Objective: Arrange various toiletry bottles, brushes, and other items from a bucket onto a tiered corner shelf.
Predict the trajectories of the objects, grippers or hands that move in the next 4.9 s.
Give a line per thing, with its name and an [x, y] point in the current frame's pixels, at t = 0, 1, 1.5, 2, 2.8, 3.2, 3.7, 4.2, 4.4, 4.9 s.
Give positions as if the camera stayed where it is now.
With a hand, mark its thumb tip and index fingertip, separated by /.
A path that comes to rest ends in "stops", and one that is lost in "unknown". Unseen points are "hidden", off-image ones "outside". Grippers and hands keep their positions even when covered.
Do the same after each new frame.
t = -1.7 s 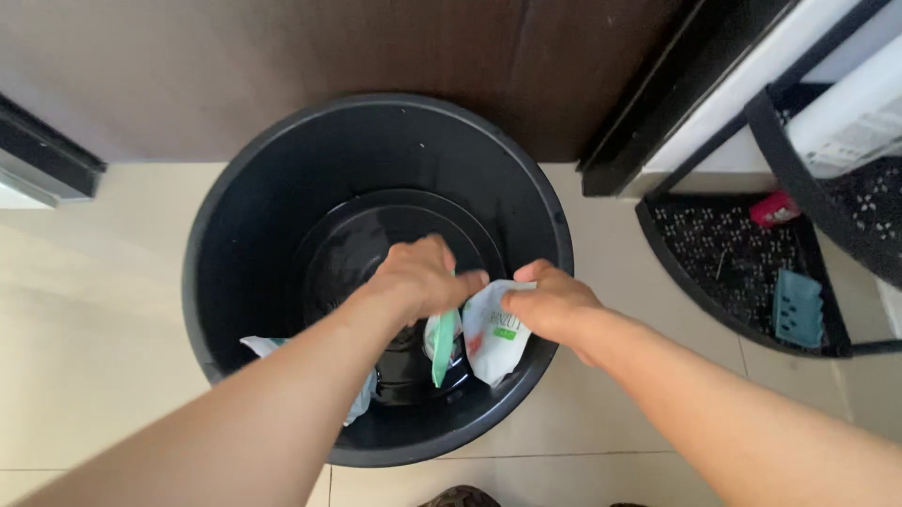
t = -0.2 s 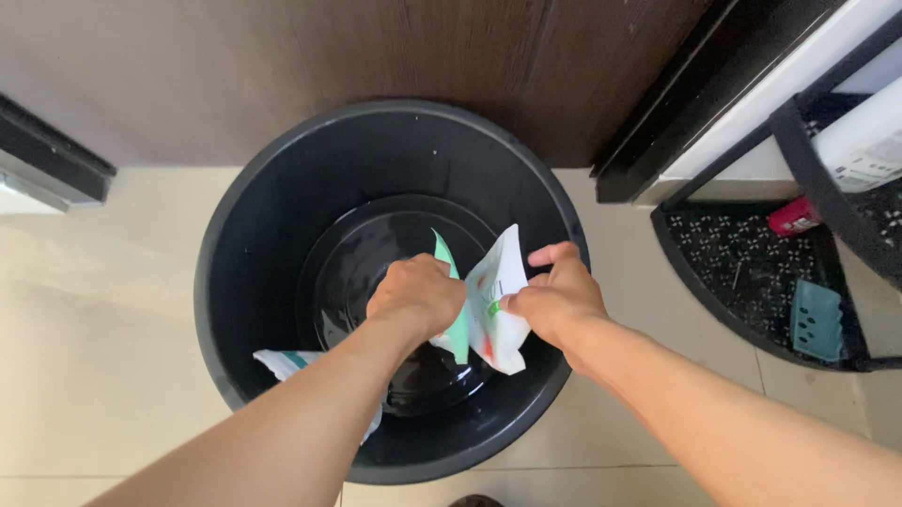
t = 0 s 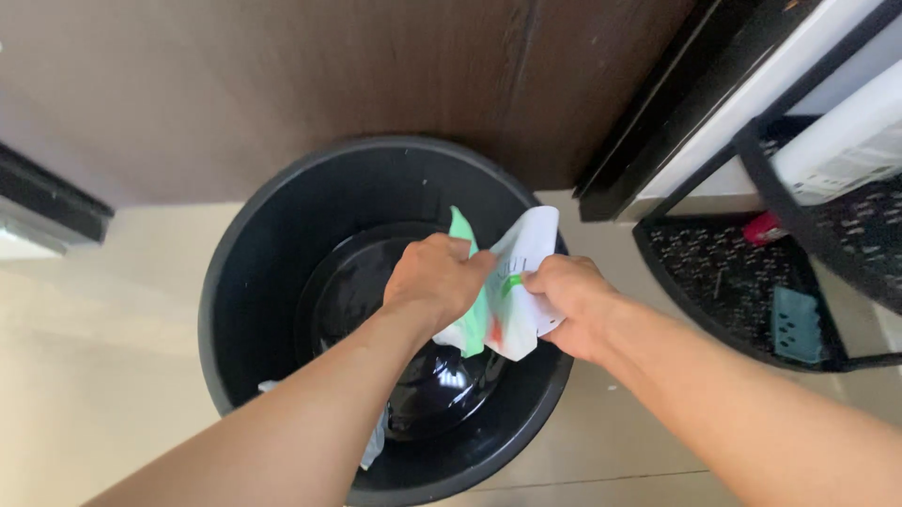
green refill pouch: [469, 289] [838, 221] outside outside outside outside outside outside [898, 166] outside
white Shinzui refill pouch: [521, 286] outside outside outside outside outside outside outside outside outside
left hand: [492, 261]/[470, 260] outside outside outside outside outside outside outside outside outside
right hand: [524, 278]/[515, 272] outside outside outside outside outside outside outside outside outside

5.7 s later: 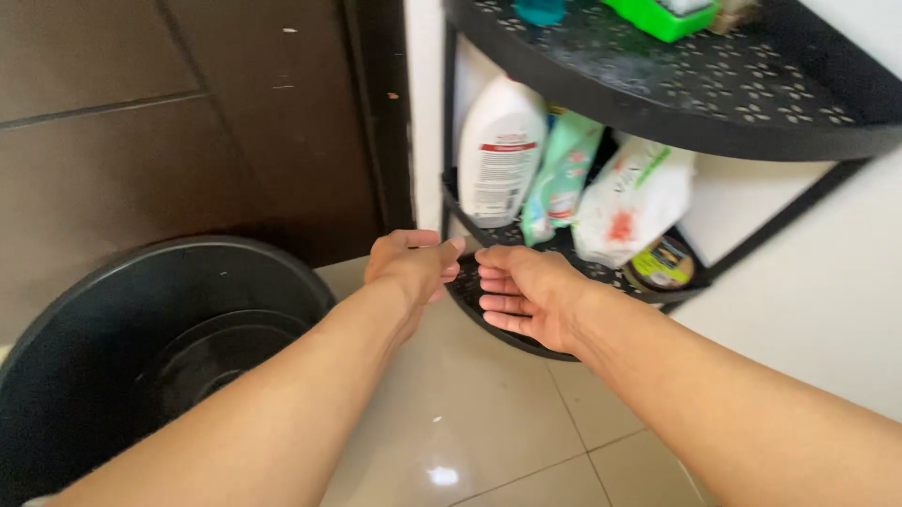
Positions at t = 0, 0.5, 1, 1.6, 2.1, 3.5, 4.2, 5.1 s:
white and teal fabric cleaner pouch: hidden hidden [126, 498] [121, 467] [83, 469] outside [391, 453] [505, 337]
left hand: [457, 245]/[432, 242] [257, 251]/[240, 276] [74, 438]/[62, 424] [156, 462]/[167, 470] [130, 447]/[134, 445] outside [354, 280]/[366, 274] [507, 251]/[505, 248]
right hand: [481, 256]/[484, 272] [286, 295]/[335, 276] [118, 395]/[193, 369] [128, 419]/[178, 408] [133, 454]/[162, 417] [121, 257]/[134, 274] [492, 313]/[489, 321] [564, 327]/[559, 327]

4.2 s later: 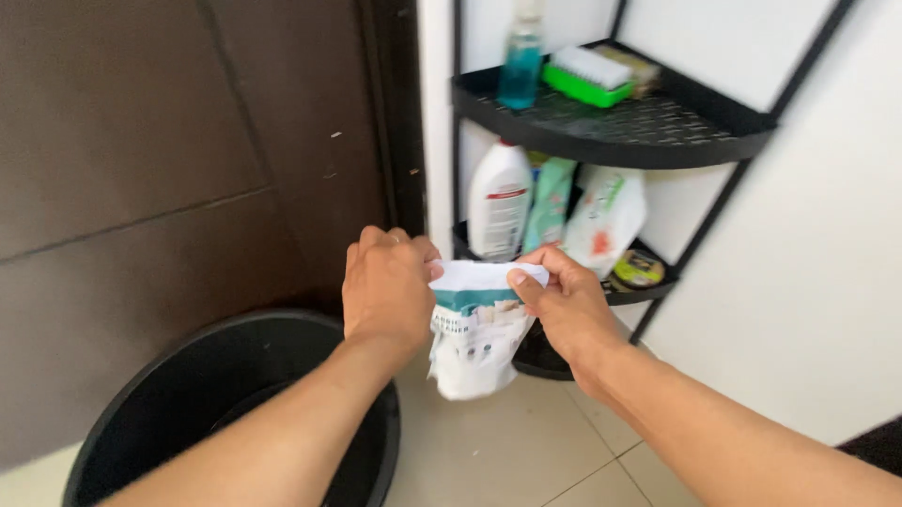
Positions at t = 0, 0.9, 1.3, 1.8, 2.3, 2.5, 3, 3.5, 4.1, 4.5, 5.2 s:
white and teal fabric cleaner pouch: [476, 327] [522, 306] [495, 282] [532, 279] [547, 297] [535, 287] [494, 301] [491, 297] [498, 302] [494, 303] hidden
left hand: [426, 267]/[431, 265] [512, 250]/[510, 250] [476, 230]/[466, 230] [490, 256]/[492, 249] [498, 299]/[511, 280] [492, 250]/[505, 268] [465, 289]/[467, 296] [470, 290]/[472, 293] [472, 294]/[481, 277] [471, 287]/[480, 281] [511, 308]/[495, 309]
right hand: [512, 276]/[510, 283] [559, 300]/[556, 305] [518, 265]/[517, 274] [558, 264]/[549, 268] [569, 282]/[556, 283] [557, 277]/[544, 277] [513, 302]/[501, 296] [515, 315]/[504, 301] [516, 318]/[530, 311] [508, 304]/[513, 304] [532, 316]/[551, 327]

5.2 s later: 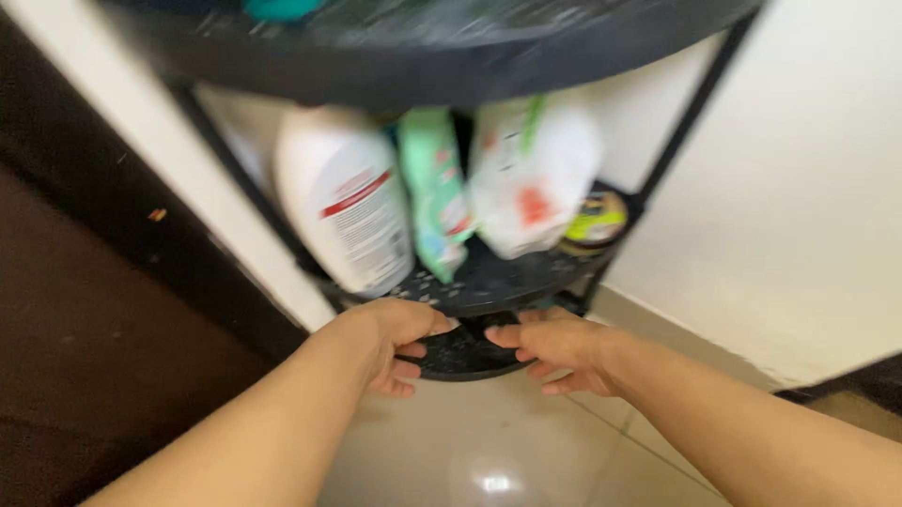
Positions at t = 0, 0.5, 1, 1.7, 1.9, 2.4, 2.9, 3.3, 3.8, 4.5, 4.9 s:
left hand: [452, 326]/[430, 329] [675, 242]/[594, 277] [758, 218]/[687, 270] [813, 302]/[658, 322] outside/[798, 348] outside/[898, 422] outside/[853, 472] outside/[831, 499] outside outside outside
right hand: [490, 334]/[519, 324] [723, 216]/[701, 239] [844, 233]/[773, 228] outside/[874, 316] outside outside outside outside outside outside outside

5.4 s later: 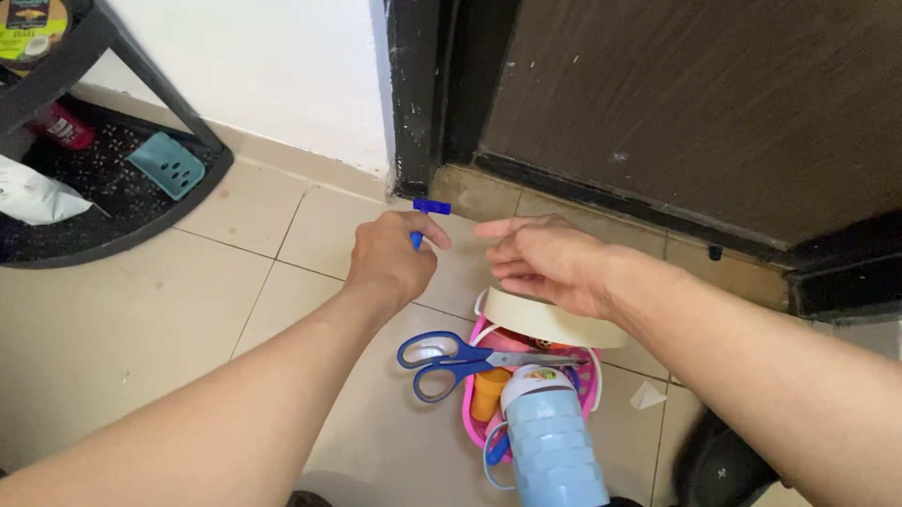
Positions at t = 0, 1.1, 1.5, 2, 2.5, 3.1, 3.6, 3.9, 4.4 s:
blue razor: [421, 228] [419, 270] [442, 257] [444, 262] [425, 298] [227, 225] hidden hidden hidden
blue-handled scissors: [472, 361] [472, 361] [472, 361] [434, 334] [436, 325] [256, 278] hidden hidden hidden
cream perforated round dish: [552, 318] [491, 293] [495, 283] [507, 290] [521, 288] [504, 340] hidden hidden hidden
left hand: [421, 255]/[442, 246] [439, 320]/[436, 292] [434, 295]/[446, 278] [439, 303]/[427, 273] [401, 319]/[398, 307] [244, 294]/[244, 288] outside outside unknown
right hand: [495, 252]/[477, 233] [523, 300]/[494, 284] [508, 318]/[501, 302] [523, 335]/[507, 308] [541, 348]/[510, 310] [445, 290]/[436, 245] outside outside unknown

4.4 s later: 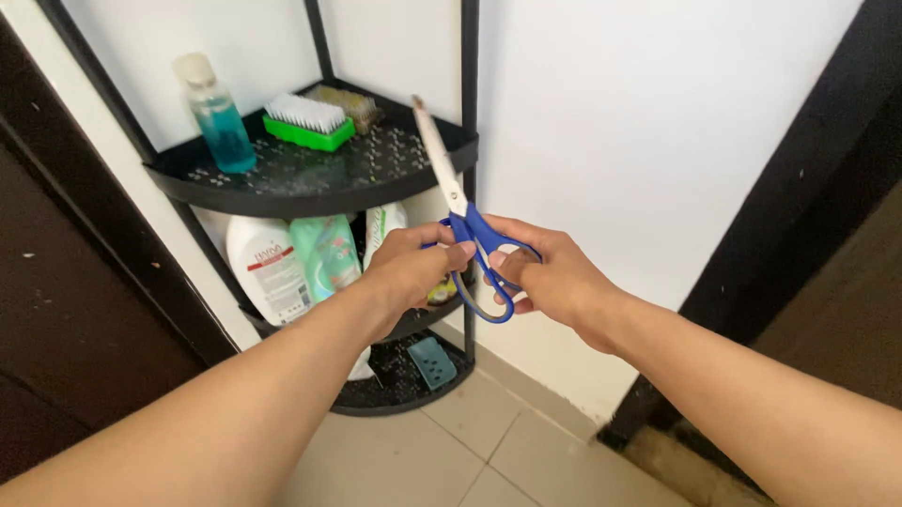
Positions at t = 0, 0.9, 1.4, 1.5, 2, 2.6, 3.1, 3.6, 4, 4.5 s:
blue razor: [434, 234] [326, 165] [334, 153] [308, 208] stops
blue-handled scissors: [464, 218] [358, 144] [382, 137] [379, 145] [364, 159] [342, 165] [324, 185] stops
green scrub brush with white bristles: [309, 123] [309, 123] [309, 123] [309, 123] [309, 123] [309, 123] [287, 136] [277, 145] [273, 146] [261, 142]
left hand: [471, 247]/[464, 258] [335, 191]/[313, 164] [314, 166]/[329, 153] [317, 175]/[325, 152] [324, 191]/[321, 148] [326, 193]/[311, 163] [325, 196]/[293, 151] [313, 204]/[282, 148] [302, 198]/[281, 148] [288, 186]/[239, 133]
right hand: [493, 254]/[479, 224] [417, 165]/[430, 140] [435, 147]/[449, 122] [433, 151]/[450, 125] [409, 153]/[422, 133] [379, 177]/[376, 174] [334, 192]/[331, 135] [339, 182]/[340, 138] [340, 180]/[325, 141] [323, 202]/[284, 171]

